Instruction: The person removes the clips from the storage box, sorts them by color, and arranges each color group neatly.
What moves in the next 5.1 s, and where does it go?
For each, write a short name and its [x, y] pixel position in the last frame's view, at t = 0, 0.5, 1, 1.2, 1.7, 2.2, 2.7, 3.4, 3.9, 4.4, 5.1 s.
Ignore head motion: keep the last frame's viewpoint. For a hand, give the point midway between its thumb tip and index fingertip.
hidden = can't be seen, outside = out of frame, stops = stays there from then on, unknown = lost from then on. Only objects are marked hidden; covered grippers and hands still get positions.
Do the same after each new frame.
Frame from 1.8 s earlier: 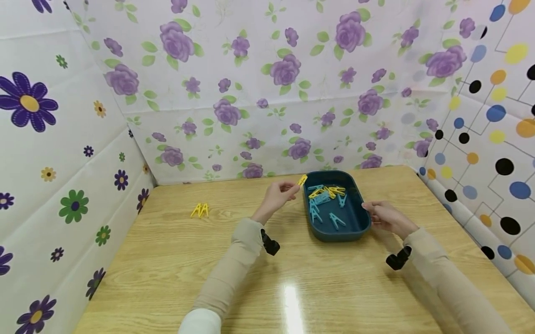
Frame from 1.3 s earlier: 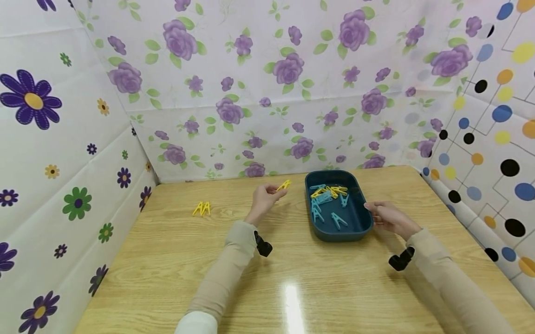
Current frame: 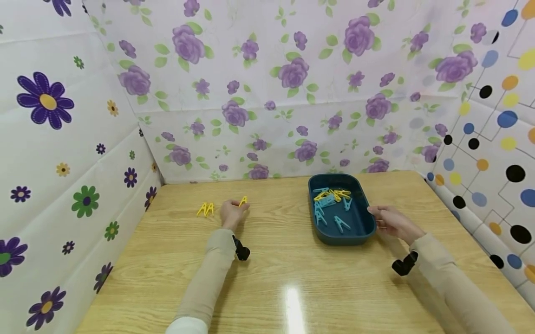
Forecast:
yellow clothespin: [243, 201] [226, 205] [220, 207] stops
left hand: [242, 203] [227, 207] [222, 210] [221, 211] [220, 212] [221, 205] [229, 202] [251, 198] [264, 198] [276, 195] [298, 192]

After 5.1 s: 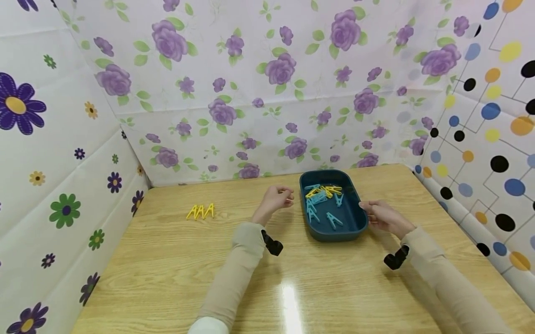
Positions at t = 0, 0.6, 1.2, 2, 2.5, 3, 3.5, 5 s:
yellow clothespin: [313, 193] [313, 193] [313, 193] hidden hidden hidden hidden [317, 170]
left hand: [289, 190] [307, 185] [310, 180] [322, 180] [321, 188] [320, 193] [321, 193] [311, 169]

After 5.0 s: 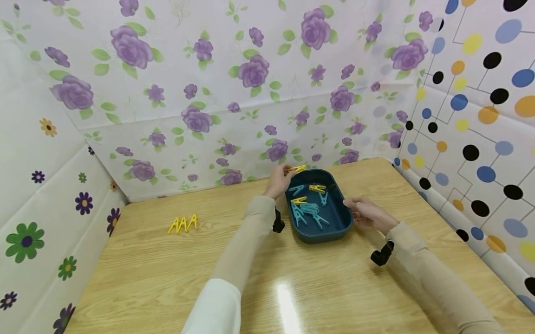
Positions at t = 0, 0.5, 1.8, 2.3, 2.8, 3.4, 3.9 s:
yellow clothespin: [298, 170] [283, 172] [245, 185] [238, 189] [227, 193] [211, 208] [205, 215]
left hand: [292, 169] [278, 172] [243, 186] [236, 191] [224, 195] [211, 210] [203, 220]

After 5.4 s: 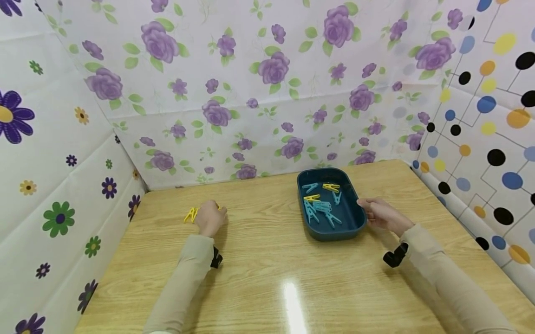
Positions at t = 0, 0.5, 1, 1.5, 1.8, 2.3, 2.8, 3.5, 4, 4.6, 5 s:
left hand: [221, 211] [239, 206] [252, 202] [271, 196] [279, 193] [290, 184] [302, 180] [313, 182] [314, 193] stops

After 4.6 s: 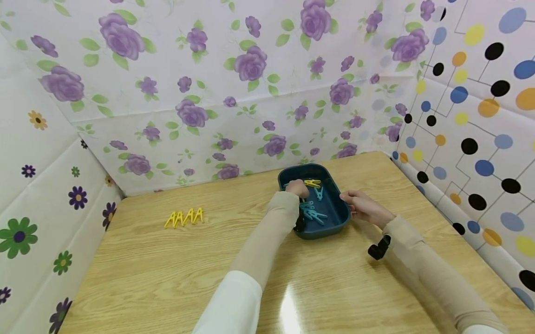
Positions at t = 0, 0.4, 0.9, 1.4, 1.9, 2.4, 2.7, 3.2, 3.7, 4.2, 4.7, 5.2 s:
yellow clothespin: hidden hidden hidden [305, 188] [303, 184] [298, 182] [296, 183] [289, 182] [281, 184] [271, 184] [256, 188] [236, 196]
left hand: [300, 192] [298, 191] [298, 189] [296, 184] [294, 186] [292, 183] [289, 183] [281, 183] [275, 185] [265, 186] [252, 189] [232, 197]

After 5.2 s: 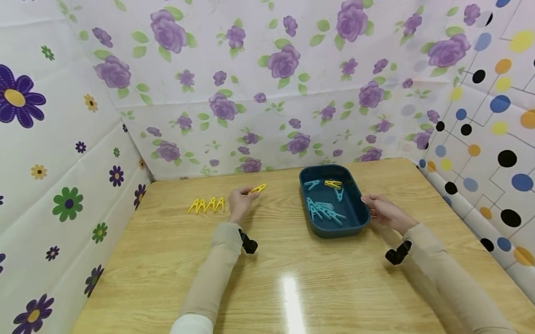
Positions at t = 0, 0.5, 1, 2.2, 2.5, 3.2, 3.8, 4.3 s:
yellow clothespin: [258, 189] [237, 197] [231, 202] [231, 199] [231, 200] stops
left hand: [254, 190] [236, 199] [230, 206] [230, 200] [238, 196] [273, 189] [301, 178] [312, 178]

